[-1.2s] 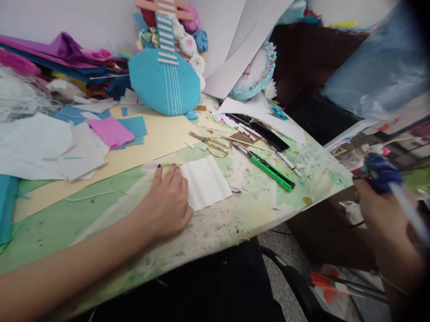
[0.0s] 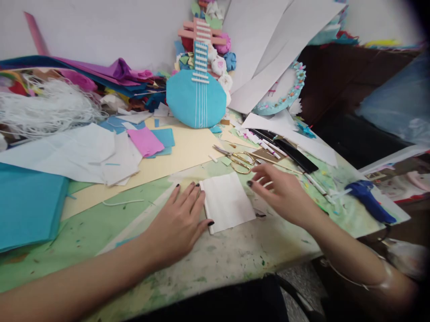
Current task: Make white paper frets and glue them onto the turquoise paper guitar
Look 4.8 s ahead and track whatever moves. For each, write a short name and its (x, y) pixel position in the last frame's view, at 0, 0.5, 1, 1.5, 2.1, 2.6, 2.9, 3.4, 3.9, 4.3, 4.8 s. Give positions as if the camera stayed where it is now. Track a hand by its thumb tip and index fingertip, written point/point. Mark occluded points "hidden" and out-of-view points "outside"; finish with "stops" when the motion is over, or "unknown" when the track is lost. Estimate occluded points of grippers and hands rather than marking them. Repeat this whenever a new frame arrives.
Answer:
white paper rolled into a fret: (227, 202) (228, 219) (216, 194) (207, 197) (208, 199) (204, 207) (205, 207) (207, 210) (203, 212) (198, 218) (204, 208)
left hand: (203, 221)/(201, 197) (186, 198)/(194, 187) (181, 184)/(192, 175) (182, 184)/(190, 186) (189, 192)/(191, 190) (196, 203)/(197, 200) (197, 203)/(197, 202) (198, 206)/(199, 204) (194, 199)/(195, 199) (195, 200)/(194, 201) (193, 197)/(195, 197)
right hand: (249, 184)/(249, 175) (207, 190)/(207, 187) (215, 163)/(215, 156) (215, 163)/(219, 160) (213, 161)/(212, 164) (206, 175)/(203, 177) (210, 169)/(209, 174) (208, 172)/(208, 175) (227, 152)/(230, 159) (200, 180)/(199, 186) (207, 174)/(209, 179)

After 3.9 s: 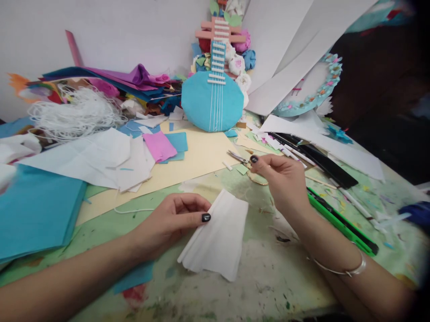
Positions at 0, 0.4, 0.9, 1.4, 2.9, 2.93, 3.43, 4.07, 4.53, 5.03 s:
white paper rolled into a fret: (216, 236) (210, 244) (217, 230) (219, 220) (222, 223) stops
left hand: (207, 220)/(207, 218) (208, 220)/(206, 220) (206, 215)/(208, 214) (202, 213)/(206, 212) stops
right hand: (246, 162)/(249, 171) (214, 198)/(212, 203) (222, 189)/(224, 195) (226, 186)/(225, 187) (325, 165)/(330, 162) (325, 165)/(330, 162) (320, 168)/(328, 159) (352, 170)/(355, 169) (346, 158)/(345, 161) (336, 161)/(331, 163)

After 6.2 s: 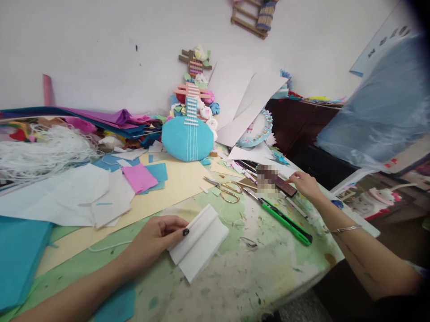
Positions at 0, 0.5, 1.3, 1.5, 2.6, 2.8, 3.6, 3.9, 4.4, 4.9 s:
white paper rolled into a fret: (200, 241) (200, 241) (200, 242) (200, 242) (201, 237) (199, 229) (189, 205) (183, 195) (182, 160) (180, 163)
gold-handled scissors: (224, 188) (224, 188) (224, 188) (224, 188) (224, 188) (224, 188) (223, 186) (229, 176) (216, 200) (216, 198)
left hand: (181, 235)/(183, 236) (181, 234)/(183, 235) (182, 235)/(184, 236) (183, 234)/(184, 236) (184, 231)/(183, 233) (183, 224)/(181, 228) (175, 217)/(177, 216) (173, 200)/(174, 198) (179, 162)/(173, 162) (174, 164)/(169, 164)
right hand: (290, 180)/(286, 184) (289, 179)/(286, 184) (284, 193)/(277, 191) unknown

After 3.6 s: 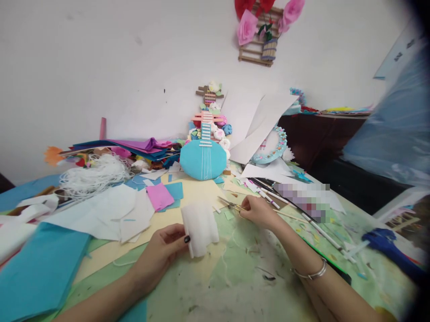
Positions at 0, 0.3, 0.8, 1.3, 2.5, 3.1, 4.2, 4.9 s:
white paper rolled into a fret: (200, 226) (194, 216) (194, 182) (193, 184) (196, 190) (196, 190) (198, 192) (203, 195)
gold-handled scissors: (236, 207) (240, 197) (225, 223) (226, 221) (224, 225) stops
left hand: (186, 238)/(189, 237) (184, 221)/(186, 218) (191, 183)/(186, 183) (187, 185)/(183, 185) (193, 191)/(188, 190) (192, 192)/(188, 192) (198, 196)/(191, 200) (201, 200)/(197, 205)
right hand: (237, 216)/(239, 211) (227, 202)/(233, 200) (209, 229)/(217, 233) (209, 226)/(217, 230) (206, 230)/(210, 237) (205, 232)/(208, 235) (206, 228)/(208, 233) (206, 229)/(209, 233)

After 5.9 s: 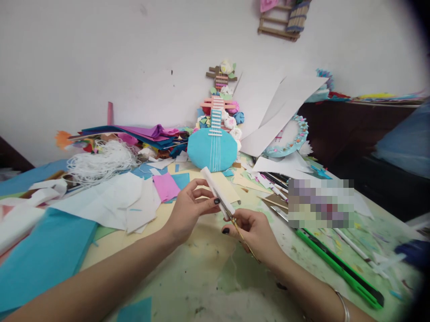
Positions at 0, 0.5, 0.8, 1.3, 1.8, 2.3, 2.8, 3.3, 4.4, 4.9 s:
white paper rolled into a fret: (218, 192) (220, 191) (219, 193) (221, 190) (202, 176) (209, 176) (204, 178) (197, 175) (203, 180) (202, 181)
gold-handled scissors: (236, 228) (237, 229) (238, 230) (238, 230) (241, 221) (248, 218) (242, 227) (237, 227) stops
left hand: (217, 201)/(207, 187) (216, 201)/(206, 183) (216, 200)/(206, 184) (220, 203)/(216, 184) (204, 185)/(200, 178) (186, 179)/(194, 175) (197, 174)/(198, 166) (194, 170)/(174, 149) (201, 179)/(197, 172) (200, 178)/(196, 175)
right hand: (215, 232)/(224, 229) (216, 234)/(234, 224) (215, 236)/(234, 224) (215, 237)/(236, 226) (223, 226)/(229, 220) (238, 210)/(229, 214) (228, 226)/(224, 229) (222, 230)/(224, 234) (214, 238)/(221, 230) (214, 236)/(221, 230)

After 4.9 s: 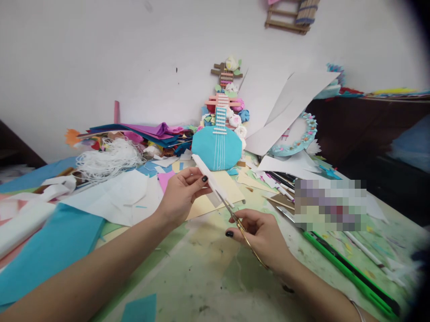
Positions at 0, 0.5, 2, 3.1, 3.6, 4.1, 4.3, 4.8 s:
white paper rolled into a fret: (208, 180) (209, 182) (220, 192) (220, 194) (222, 194) (220, 202) (224, 202) (228, 147)
gold-handled scissors: (240, 227) (240, 227) (240, 227) (243, 226) (264, 204) (257, 207) (260, 206) (282, 193)
left hand: (205, 177)/(201, 174) (207, 180)/(205, 177) (215, 190)/(212, 186) (223, 202)/(215, 201) (218, 194)/(216, 190) (225, 211)/(221, 204) (221, 205)/(221, 202) (216, 149)/(216, 152)
right hand: (220, 236)/(226, 229) (219, 237)/(228, 230) (218, 234)/(229, 232) (222, 226)/(241, 236) (249, 198)/(249, 207) (239, 210)/(241, 207) (240, 208)/(244, 206) (263, 192)/(265, 191)

